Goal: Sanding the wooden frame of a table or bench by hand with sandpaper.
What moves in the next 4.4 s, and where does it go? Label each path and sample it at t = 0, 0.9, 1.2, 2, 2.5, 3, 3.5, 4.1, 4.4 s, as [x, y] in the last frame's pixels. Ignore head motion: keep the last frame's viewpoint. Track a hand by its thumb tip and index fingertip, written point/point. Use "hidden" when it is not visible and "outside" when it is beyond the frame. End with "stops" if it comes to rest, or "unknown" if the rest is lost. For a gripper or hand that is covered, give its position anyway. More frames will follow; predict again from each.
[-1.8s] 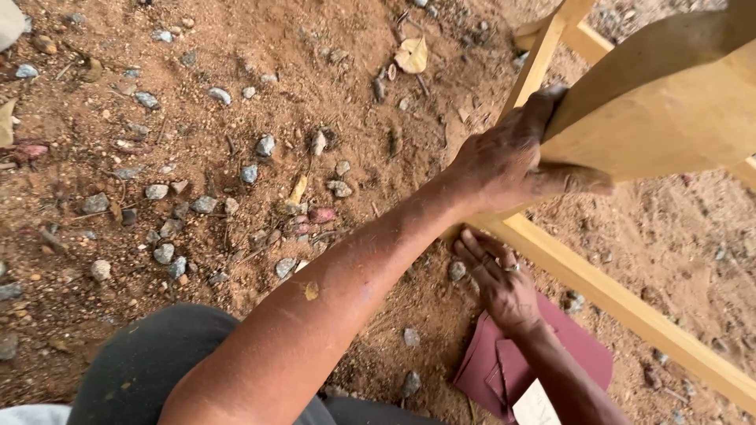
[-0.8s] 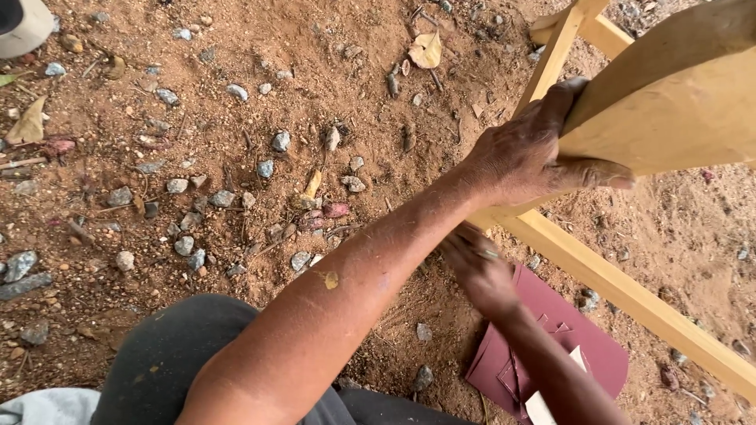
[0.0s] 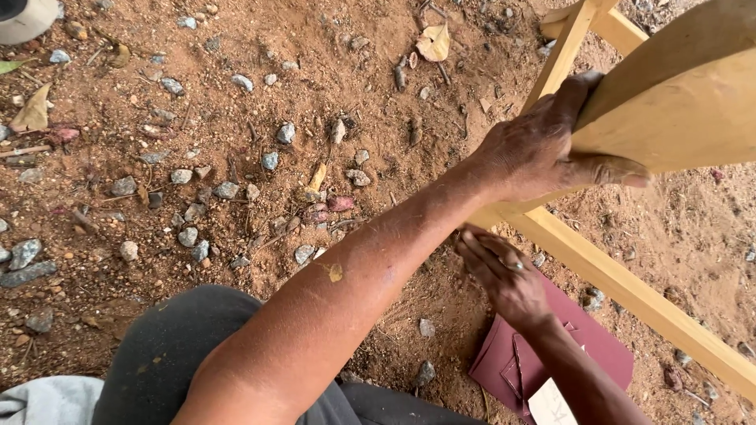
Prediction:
small folded piece of maroon sandpaper: [462, 234] [463, 238] hidden hidden [462, 238] [462, 232] [472, 225] [477, 227] hidden
left hand: [622, 189]/[602, 90] [622, 189]/[602, 92] [621, 186]/[599, 92] [623, 199]/[604, 104] [619, 200]/[603, 107] [619, 199]/[608, 102] [625, 187]/[605, 94] stops
right hand: [477, 249]/[458, 235] [477, 260]/[458, 242] [469, 255]/[446, 237] [477, 269]/[450, 228] [453, 250]/[443, 235] [459, 251]/[443, 232] [480, 258]/[463, 236] [493, 260]/[470, 237] [481, 254]/[463, 231]

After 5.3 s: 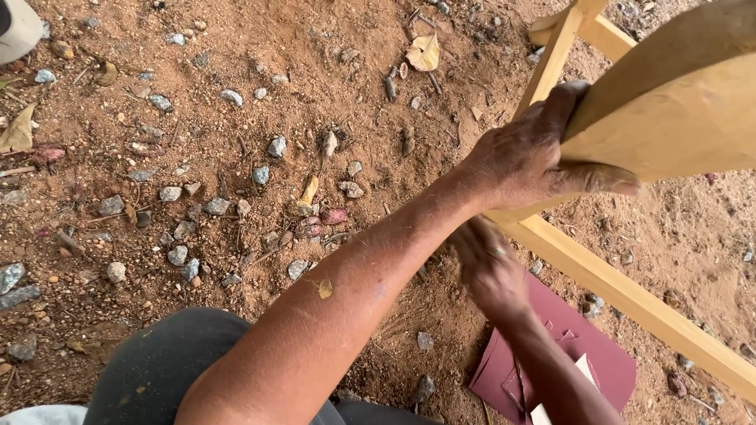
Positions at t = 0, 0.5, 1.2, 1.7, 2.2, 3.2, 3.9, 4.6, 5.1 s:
small folded piece of maroon sandpaper: hidden [478, 225] hidden hidden [455, 223] [490, 219] [488, 193] [491, 210] [480, 214]
left hand: [616, 193]/[591, 100] [626, 193]/[595, 97] [616, 189]/[594, 100] [616, 193]/[590, 96] [609, 192]/[599, 105] [588, 191]/[578, 108] [587, 186]/[577, 106] [596, 177]/[581, 112] [611, 145]/[590, 121]
right hand: [476, 251]/[457, 224] [496, 258]/[474, 232] [472, 253]/[463, 220] [481, 246]/[462, 214] [480, 254]/[462, 222] [515, 260]/[482, 223] [502, 223]/[474, 192] [512, 241]/[497, 207] [492, 247]/[480, 207]

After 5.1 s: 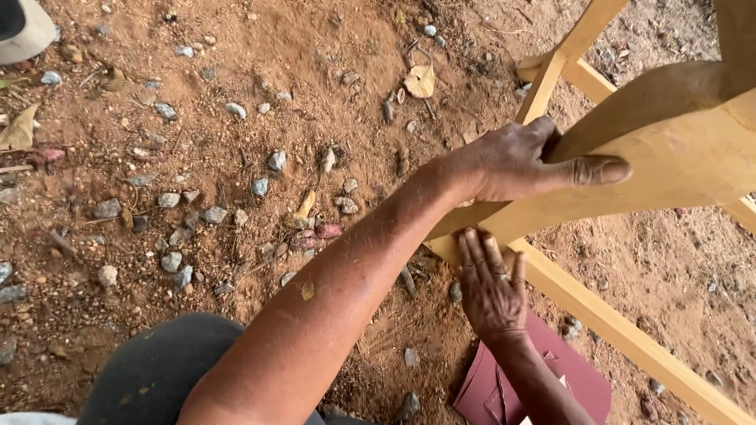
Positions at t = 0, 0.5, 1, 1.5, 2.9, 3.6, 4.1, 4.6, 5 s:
small folded piece of maroon sandpaper: [469, 240] [475, 237] [473, 244] [499, 225] [511, 223] [485, 242] [471, 251] [476, 252] [480, 254]
right hand: [479, 272]/[469, 232] [468, 271]/[475, 234] [467, 281]/[475, 244] [484, 260]/[496, 222] [490, 244]/[510, 210] [493, 273]/[499, 230] [468, 277]/[483, 241] [468, 287]/[484, 265] [483, 281]/[497, 247]

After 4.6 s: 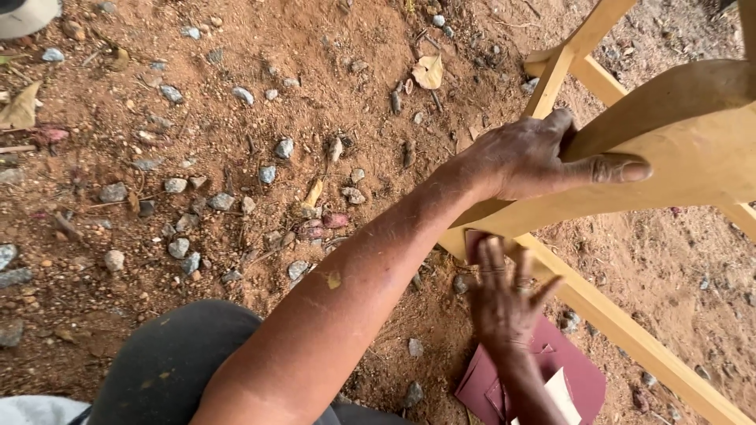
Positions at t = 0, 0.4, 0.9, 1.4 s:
small folded piece of maroon sandpaper: [478, 246] [483, 248] [475, 245] [464, 261]
right hand: [470, 280]/[486, 259] [486, 275]/[499, 241] [468, 277]/[478, 241] [464, 266]/[482, 261]

